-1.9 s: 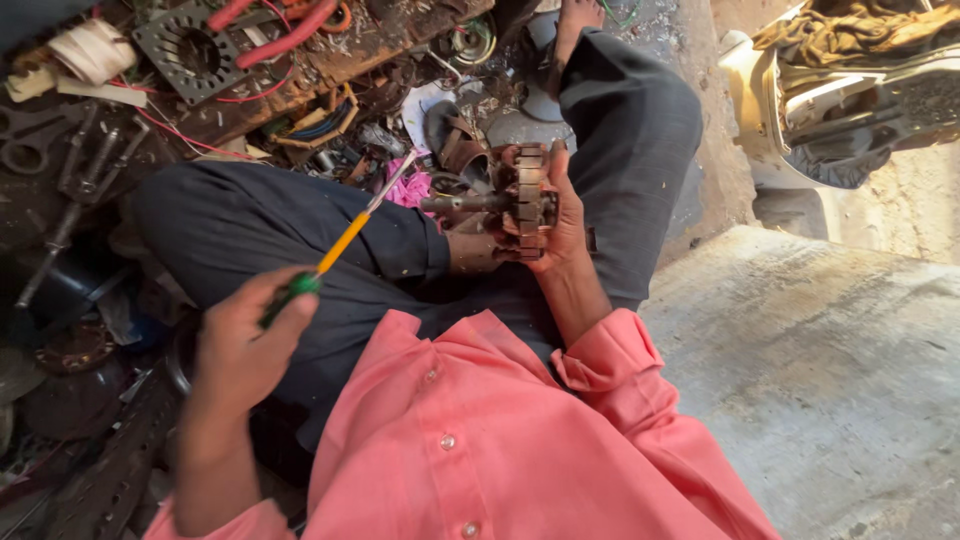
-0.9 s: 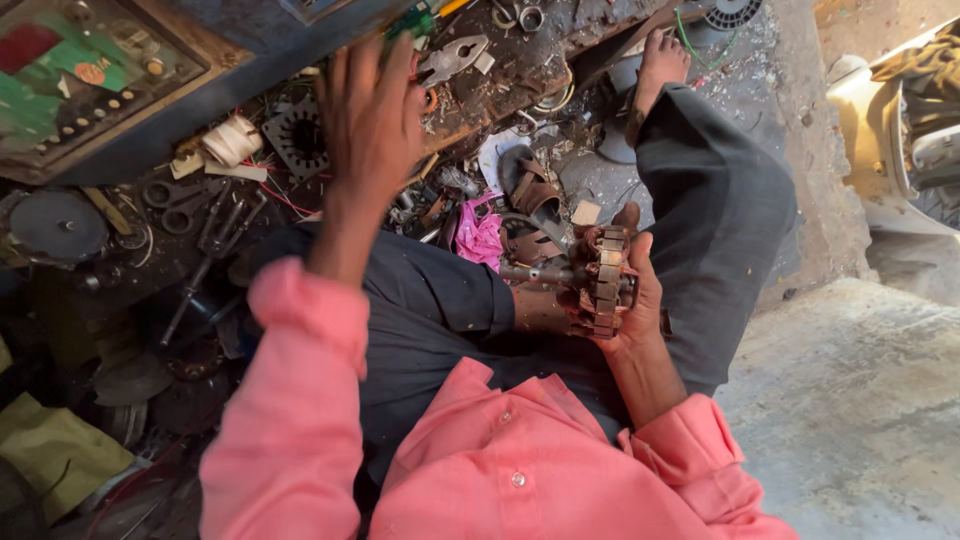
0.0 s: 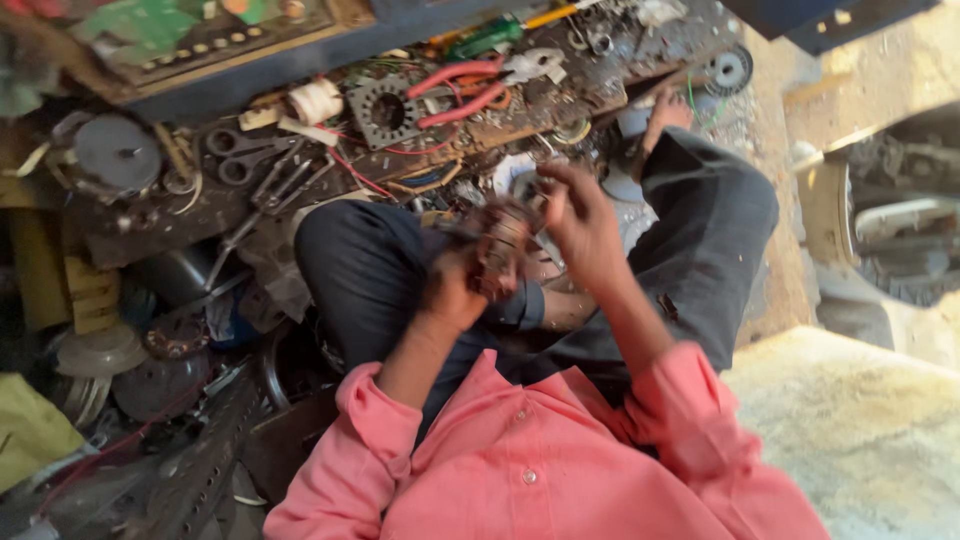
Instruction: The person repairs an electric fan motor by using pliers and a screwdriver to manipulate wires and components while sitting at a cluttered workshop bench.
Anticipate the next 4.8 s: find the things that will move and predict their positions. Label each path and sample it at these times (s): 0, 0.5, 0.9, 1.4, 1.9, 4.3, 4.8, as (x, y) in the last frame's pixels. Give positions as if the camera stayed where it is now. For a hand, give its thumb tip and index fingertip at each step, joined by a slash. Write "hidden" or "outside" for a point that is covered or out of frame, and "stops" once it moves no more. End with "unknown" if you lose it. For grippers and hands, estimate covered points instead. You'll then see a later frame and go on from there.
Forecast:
fan motor stator with copper windings: (499, 251) (484, 225) (481, 220) (474, 213) (474, 217) (499, 238) (502, 239)
red-handled pliers: (492, 81) (496, 86) (572, 148) (555, 298) (571, 193) hidden hidden
left hand: (479, 237)/(497, 234) (466, 200)/(480, 192) (461, 200)/(475, 202) (453, 190)/(473, 190) (454, 196)/(471, 184) (479, 218)/(490, 207) (484, 220)/(496, 208)
right hand: (553, 195)/(543, 169) (480, 94)/(473, 109) (559, 155)/(543, 154) (552, 352)/(535, 315) (544, 215)/(554, 215) unknown

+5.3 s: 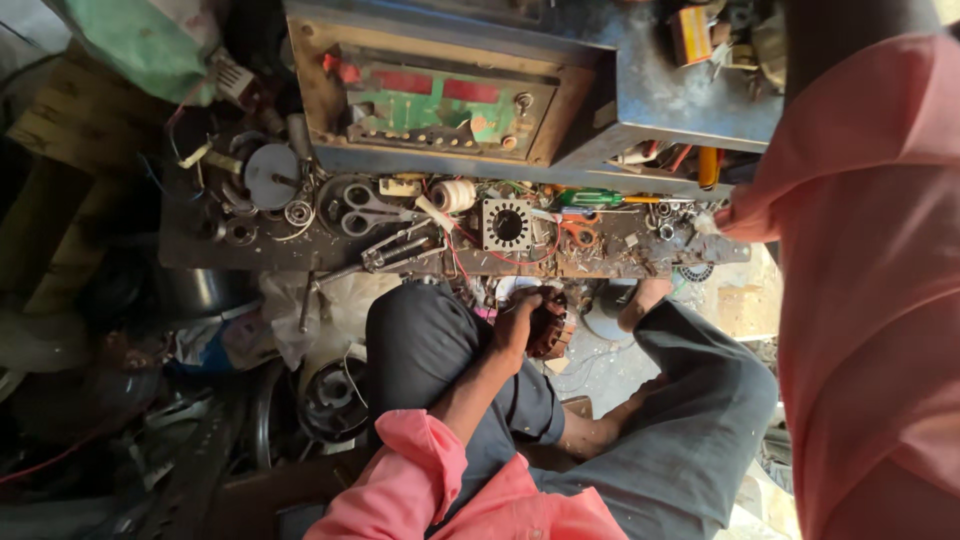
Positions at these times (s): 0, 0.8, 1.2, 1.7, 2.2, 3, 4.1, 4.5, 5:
fan motor stator with copper windings: (547, 322) (549, 322) (548, 321) (544, 316) (535, 311) (529, 297) (549, 300) (525, 290) (539, 293)
blue-handled needle-nose pliers: hidden hidden hidden hidden hidden (574, 381) (569, 351) (575, 355) (577, 360)
left hand: (535, 299)/(542, 292) (536, 298)/(545, 291) (537, 297)/(546, 289) (532, 293)/(546, 287) (537, 289)/(544, 298) (534, 277)/(563, 274) (553, 288)/(560, 266) (525, 271)/(531, 266) (548, 273)/(557, 260)

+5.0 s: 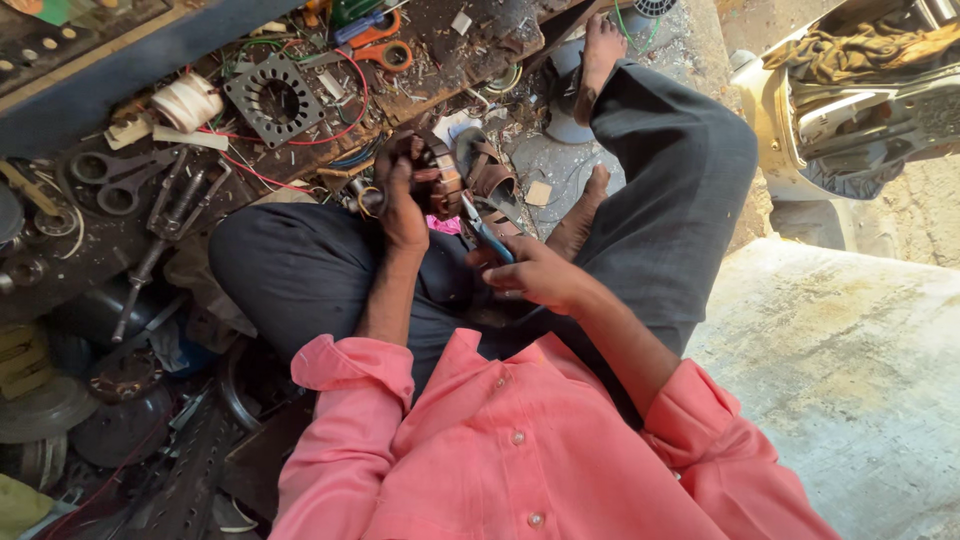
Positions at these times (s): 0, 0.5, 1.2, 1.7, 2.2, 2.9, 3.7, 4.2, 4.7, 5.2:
fan motor stator with copper windings: (435, 174) (460, 152) (455, 23) (450, 34) (434, 39) stops
blue-handled needle-nose pliers: (482, 233) (510, 170) (570, 134) (563, 129) (570, 127) (578, 120) (708, 108) (597, 197) (491, 280) (392, 359)
pink plastic bag: (442, 224) (442, 224) (442, 224) (442, 224) (454, 241) (452, 220) (447, 149) (484, 179) (468, 237) (343, 322)
clump of copper wire: hidden hidden hidden hidden hidden hidden (727, 61) (587, 164) (457, 260) (338, 348)
left hand: (399, 159)/(406, 136) (470, 160)/(452, 114) (501, 3)/outside (481, 43)/outside (466, 186)/(464, 184) (459, 166)/(456, 148) (366, 209)/(344, 177) (351, 236)/(388, 203) (334, 307)/(333, 303) (259, 420)/(252, 421)
right hand: (480, 274)/(465, 257) (526, 216)/(526, 208) (574, 158)/(590, 157) (570, 158)/(591, 158) (576, 150)/(590, 148) (586, 145)/(602, 144) (664, 164)/(690, 161) (540, 223)/(535, 199) (556, 237)/(558, 207) (428, 375)/(426, 365)

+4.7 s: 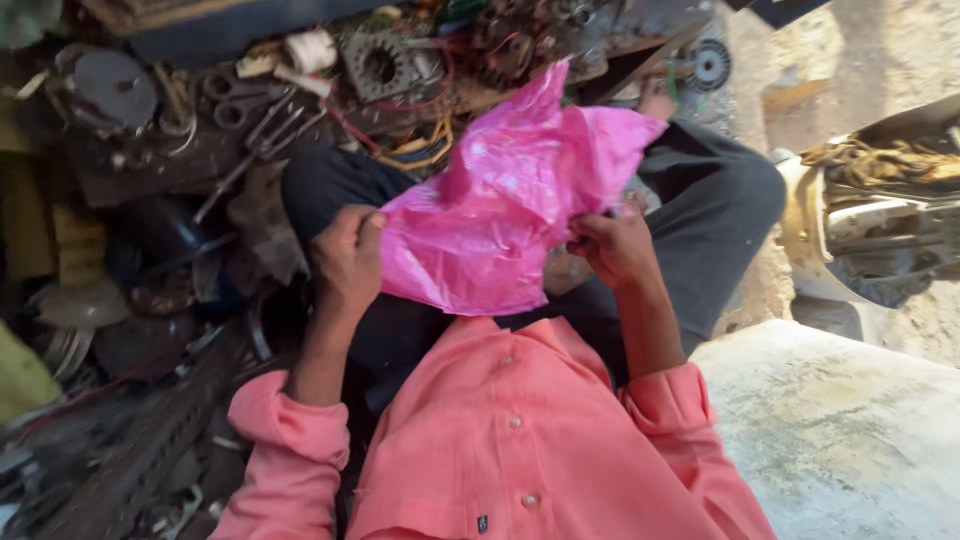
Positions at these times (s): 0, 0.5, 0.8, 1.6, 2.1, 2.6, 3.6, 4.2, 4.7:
blue-handled needle-nose pliers: (515, 233) (409, 280) (405, 290) (709, 188) (712, 215) (628, 191) (756, 148) (588, 258) (538, 239)
pink plastic bag: (502, 210) (372, 248) (359, 250) (454, 194) (547, 244) (578, 169) (633, 195) (583, 166) (541, 183)
clump of copper wire: (489, 205) (367, 254) (371, 276) (733, 122) (724, 195) (636, 128) (783, 106) (584, 207) hidden
left hand: (373, 224)/(373, 224) (279, 304)/(272, 304) (280, 260)/(240, 239) (427, 220)/(422, 201) (504, 152)/(526, 118) (561, 174)/(618, 89) (609, 227)/(594, 231) (524, 209)/(551, 132) (489, 238)/(517, 169)
right hand: (582, 221)/(590, 196) (436, 303)/(437, 294) (438, 322)/(435, 300) (639, 268)/(621, 248) (648, 279)/(694, 271) (577, 233)/(601, 210) (682, 200)/(700, 185) (622, 298)/(577, 288) (566, 295)/(521, 276)

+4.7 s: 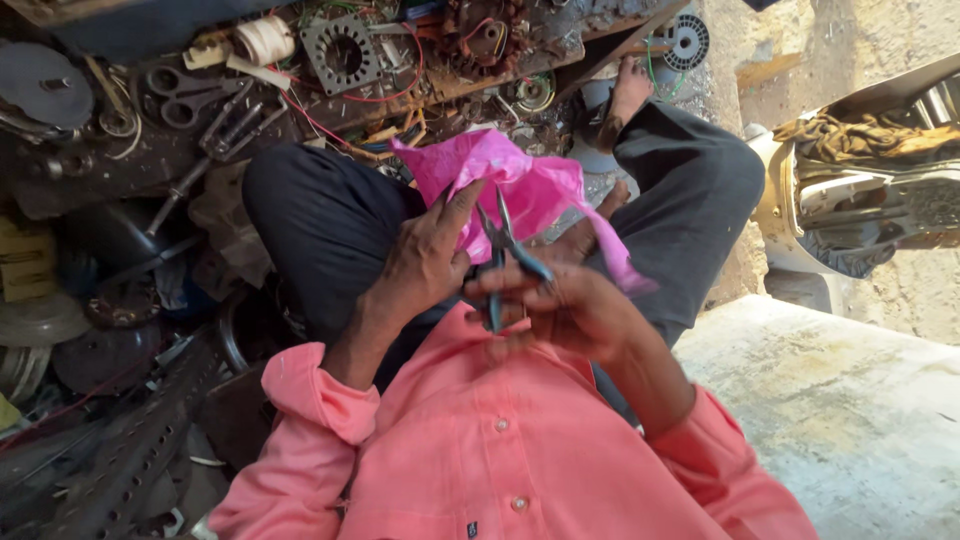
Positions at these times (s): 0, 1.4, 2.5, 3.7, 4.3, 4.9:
blue-handled needle-nose pliers: (502, 247) (638, 158) hidden (598, 205) (520, 197) (500, 229)
pink plastic bag: (502, 187) (522, 188) (536, 185) (525, 197) (524, 188) (516, 198)
left hand: (454, 247)/(475, 176) (497, 212)/(496, 152) (517, 166)/(565, 125) (493, 201)/(518, 151) (490, 205)/(513, 154) (485, 199)/(497, 177)
right hand: (534, 302)/(489, 285) (591, 209)/(631, 212) (582, 243)/(580, 234) (621, 220)/(622, 214) (520, 228)/(519, 233) (501, 259)/(518, 269)

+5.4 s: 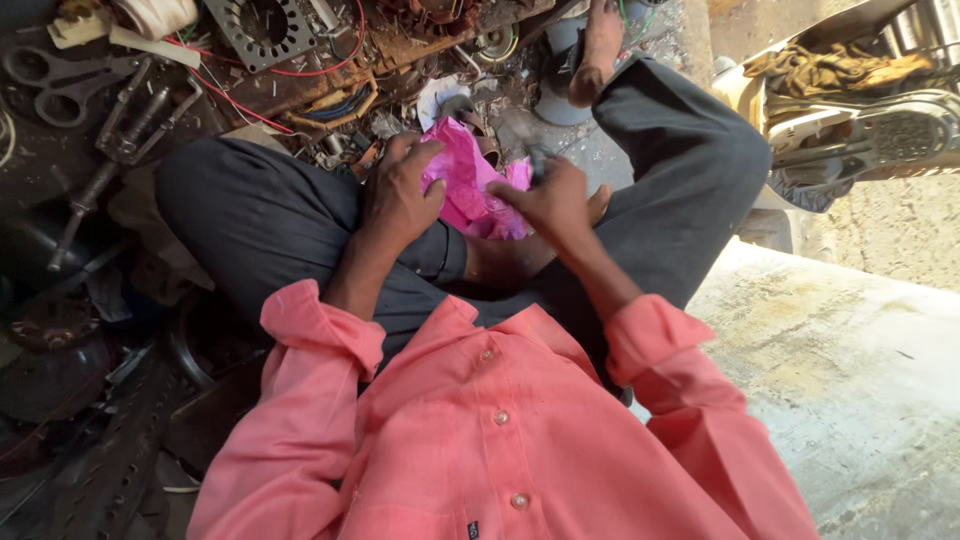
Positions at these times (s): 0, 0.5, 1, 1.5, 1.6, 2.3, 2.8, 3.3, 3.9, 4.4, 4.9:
fan motor stator with copper windings: (432, 8) (432, 8) (432, 8) outside outside (301, 137) (271, 152) (281, 167) (276, 135) (279, 129) (312, 97)
blue-handled needle-nose pliers: (534, 154) (508, 159) (647, 96) (583, 125) (587, 118) (429, 194) (396, 170) (378, 166) (335, 173) (345, 168) (370, 131)
left hand: (444, 184)/(440, 144) (414, 166)/(408, 108) (425, 40)/outside outside outside (252, 116)/(325, 93) (231, 145)/(295, 114) (234, 167)/(305, 164) (255, 147)/(318, 113) (233, 133)/(269, 105) (262, 110)/(243, 77)
right hand: (495, 192)/(538, 195) (525, 170)/(532, 172) (649, 131)/(634, 149) (563, 157)/(558, 148) (569, 151)/(565, 135) (442, 226)/(433, 215) (415, 202)/(426, 197) (405, 198)/(417, 190) (361, 190)/(360, 220) (387, 177)/(393, 218) (384, 161)/(391, 167)

